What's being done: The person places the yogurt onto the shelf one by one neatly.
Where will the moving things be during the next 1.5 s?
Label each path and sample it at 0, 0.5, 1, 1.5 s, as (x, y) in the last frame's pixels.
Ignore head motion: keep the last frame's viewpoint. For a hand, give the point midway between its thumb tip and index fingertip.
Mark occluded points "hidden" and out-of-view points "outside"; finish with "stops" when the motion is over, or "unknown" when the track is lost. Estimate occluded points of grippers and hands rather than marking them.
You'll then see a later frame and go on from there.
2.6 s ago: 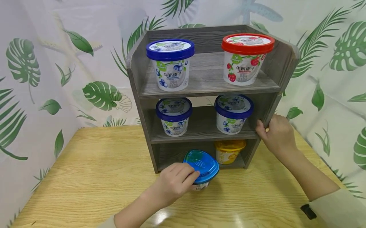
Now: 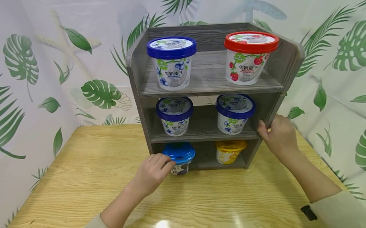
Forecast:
left hand: (180, 158) (179, 154) (179, 150) (181, 150)

